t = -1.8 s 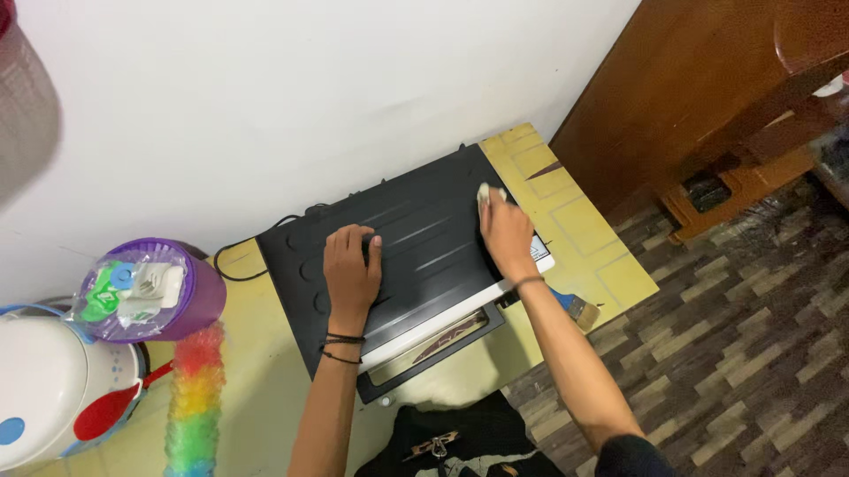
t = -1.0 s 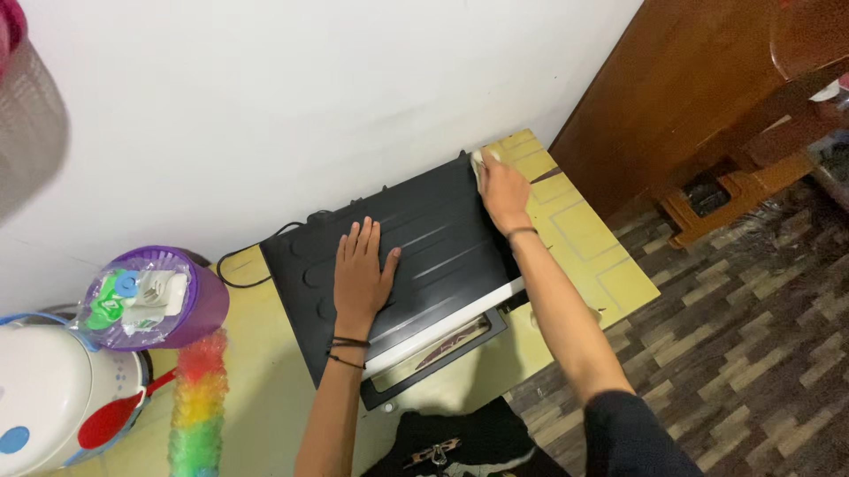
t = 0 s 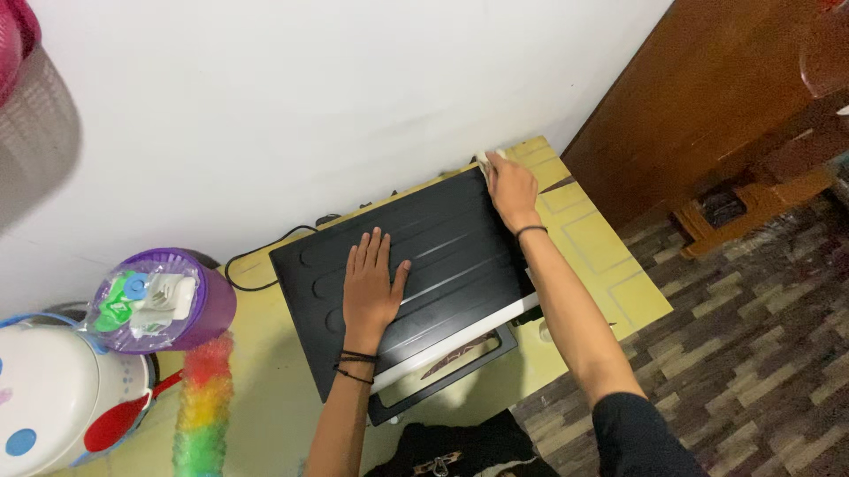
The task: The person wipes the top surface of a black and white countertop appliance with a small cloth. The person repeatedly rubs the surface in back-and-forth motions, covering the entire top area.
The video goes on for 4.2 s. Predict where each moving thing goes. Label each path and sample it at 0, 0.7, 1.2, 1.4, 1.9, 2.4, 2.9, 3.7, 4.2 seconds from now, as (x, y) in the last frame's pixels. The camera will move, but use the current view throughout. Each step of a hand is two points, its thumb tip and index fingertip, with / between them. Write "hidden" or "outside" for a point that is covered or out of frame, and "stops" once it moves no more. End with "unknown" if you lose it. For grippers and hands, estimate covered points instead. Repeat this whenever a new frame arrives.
small cream cloth: (488, 160) (475, 227) (478, 159) (442, 186) (490, 170) (357, 228) (461, 179) (483, 173) (416, 249)
left hand: (407, 262)/(385, 234) (406, 261)/(385, 235) (402, 260)/(383, 238) (401, 257)/(384, 238) (400, 257)/(378, 236) (327, 264)/(321, 248) (313, 270)/(314, 251) (325, 269)/(317, 252) (329, 266)/(318, 251)
right hand: (489, 167)/(488, 157) (474, 239)/(471, 224) (474, 162)/(475, 155) (441, 196)/(441, 184) (491, 175)/(493, 168) (364, 237)/(358, 226) (460, 186)/(460, 175) (484, 179)/(481, 168) (419, 261)/(413, 245)

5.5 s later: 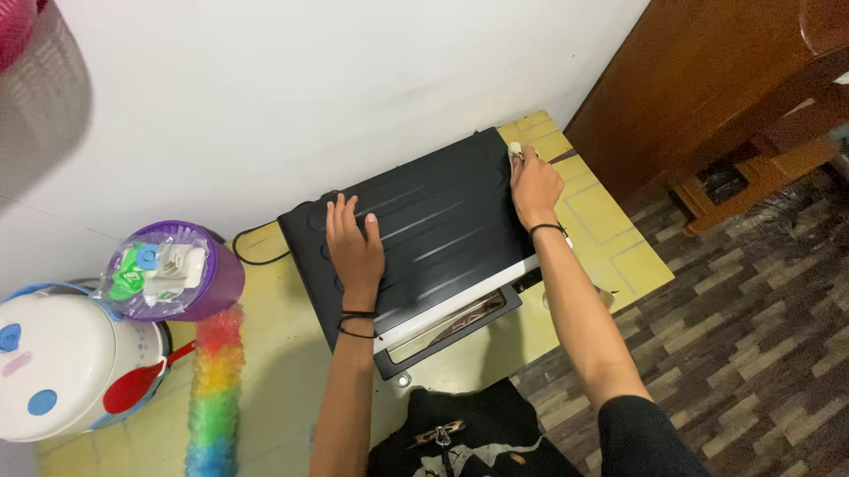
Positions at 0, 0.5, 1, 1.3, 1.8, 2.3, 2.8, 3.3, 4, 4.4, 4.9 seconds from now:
small cream cloth: (516, 152) (514, 211) (530, 170) (495, 222) (526, 182) (404, 242) (480, 198) (437, 207) (374, 220) (502, 155) (521, 208)
left hand: (369, 216)/(354, 198) (368, 215)/(354, 197) (370, 214)/(358, 200) (374, 214)/(360, 202) (359, 214)/(356, 203) (342, 221)/(347, 207) (339, 220)/(345, 207) (341, 220)/(346, 207) (337, 221)/(340, 207) (337, 219)/(341, 205) (362, 218)/(351, 205)
right hand: (517, 155)/(522, 153) (512, 219)/(519, 214) (531, 169)/(535, 169) (488, 234)/(493, 221) (525, 191)/(528, 186) (413, 255)/(409, 242) (477, 203)/(484, 212) (443, 214)/(444, 205) (379, 228)/(373, 216) (506, 160)/(504, 151) (524, 217)/(521, 202)

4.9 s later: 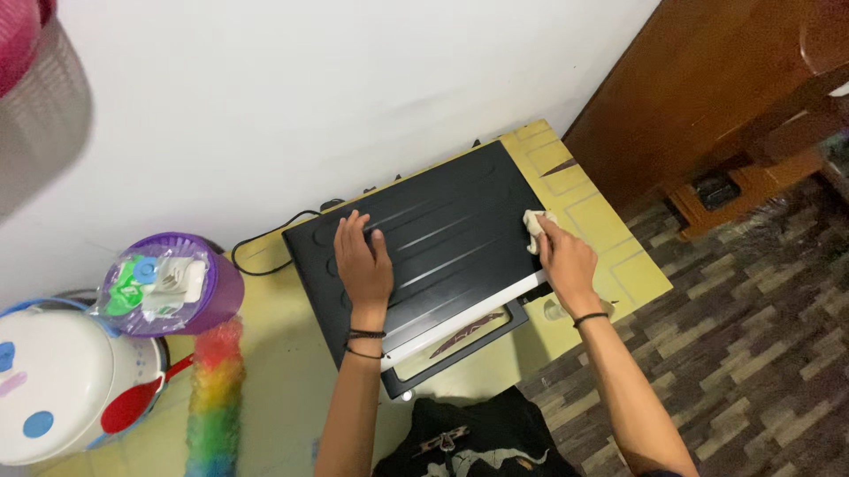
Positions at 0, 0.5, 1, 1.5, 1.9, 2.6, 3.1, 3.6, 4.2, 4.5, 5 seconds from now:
small cream cloth: (536, 224) (504, 142) (554, 206) (515, 141) (553, 202) (540, 200) (550, 215) (559, 235) (553, 253) (454, 286) (518, 260)
left hand: (377, 232)/(366, 218) (416, 233)/(392, 208) (406, 228)/(381, 208) (404, 228)/(381, 208) (403, 228)/(380, 208) (402, 226)/(380, 207) (404, 225)/(383, 205) (407, 225)/(390, 205) (405, 225)/(392, 206) (405, 225)/(397, 206) (319, 268)/(327, 247)
right hand: (539, 232)/(536, 218) (511, 150)/(505, 138) (563, 216)/(552, 201) (521, 149)/(512, 138) (563, 209)/(552, 195) (544, 210)/(539, 193) (557, 226)/(552, 206) (564, 242)/(560, 226) (556, 262)/(553, 244) (452, 305)/(451, 282) (522, 267)/(525, 250)

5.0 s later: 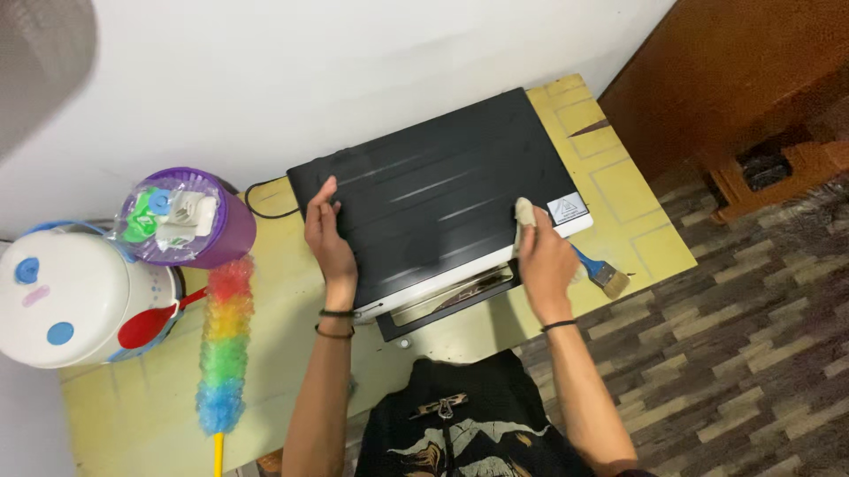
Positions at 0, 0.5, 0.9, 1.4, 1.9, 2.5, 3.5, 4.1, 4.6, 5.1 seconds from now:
small cream cloth: (524, 215) (418, 240) (446, 218) (478, 197) (339, 250) (340, 230) (384, 284) (342, 289) (325, 239) (362, 281)
left hand: (322, 203)/(332, 183) (307, 235)/(314, 214) (292, 245)/(310, 220) (302, 239)/(320, 222) (294, 246)/(306, 231) (308, 243)/(321, 225) (364, 289)/(388, 259) (349, 304)/(333, 280) (316, 243)/(321, 232) (361, 293)/(363, 274)
right hand: (527, 222)/(532, 205) (425, 254)/(425, 234) (445, 229)/(452, 221) (481, 206)/(486, 195) (345, 263)/(339, 248) (349, 237)/(350, 228) (401, 281)/(378, 267) (428, 225)/(434, 214) (424, 233)/(430, 223) (429, 228)/(432, 223)

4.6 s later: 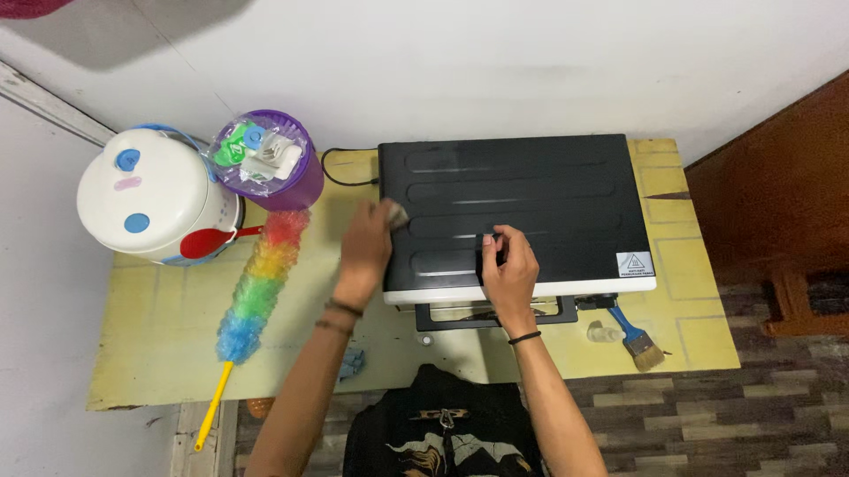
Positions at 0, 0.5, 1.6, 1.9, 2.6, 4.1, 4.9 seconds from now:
small cream cloth: (394, 215) (417, 263) (414, 280) (462, 267) (485, 282) (453, 228) (434, 218)
left hand: (386, 216)/(392, 208) (413, 274)/(420, 257) (400, 285)/(413, 271) (454, 270)/(468, 261) (475, 284)/(489, 272) (443, 241)/(456, 224) (425, 227)/(435, 212)
right hand: (489, 237)/(496, 230) (495, 234)/(499, 230) (505, 233)/(508, 231) (503, 234)/(507, 229) (527, 235)/(525, 232) (535, 232)/(524, 234) (514, 233)/(507, 236)

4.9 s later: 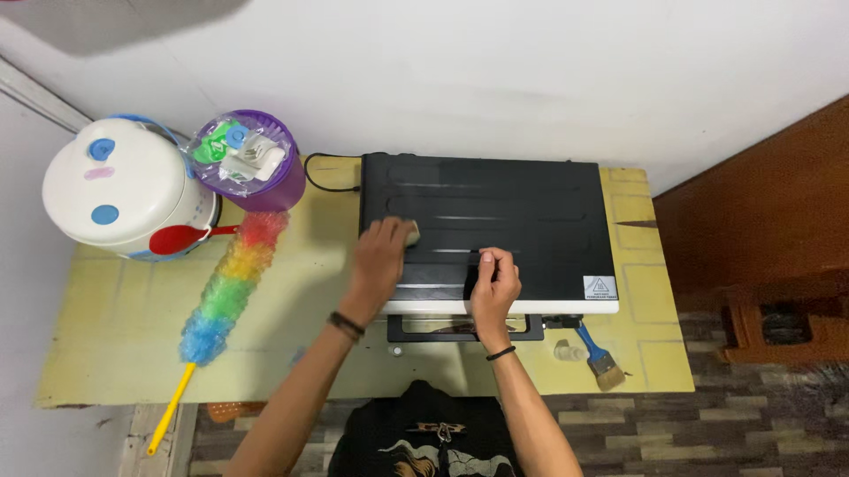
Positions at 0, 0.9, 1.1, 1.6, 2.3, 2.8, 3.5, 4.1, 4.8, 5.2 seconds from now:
small cream cloth: (410, 233) (394, 190) (405, 175) (424, 187) (459, 169) (479, 160) (459, 186) (390, 151) (404, 190) (436, 252)
left hand: (400, 241)/(411, 228) (393, 199)/(398, 185) (398, 190)/(403, 175) (424, 201)/(426, 186) (447, 179)/(457, 167) (472, 169)/(475, 156) (450, 200)/(458, 181) (385, 161)/(387, 143) (396, 198)/(403, 181) (430, 268)/(437, 249)
right hand: (487, 253)/(480, 255) (493, 256)/(483, 257) (493, 257)/(483, 257) (519, 230)/(515, 228) (532, 227)/(529, 226) stops

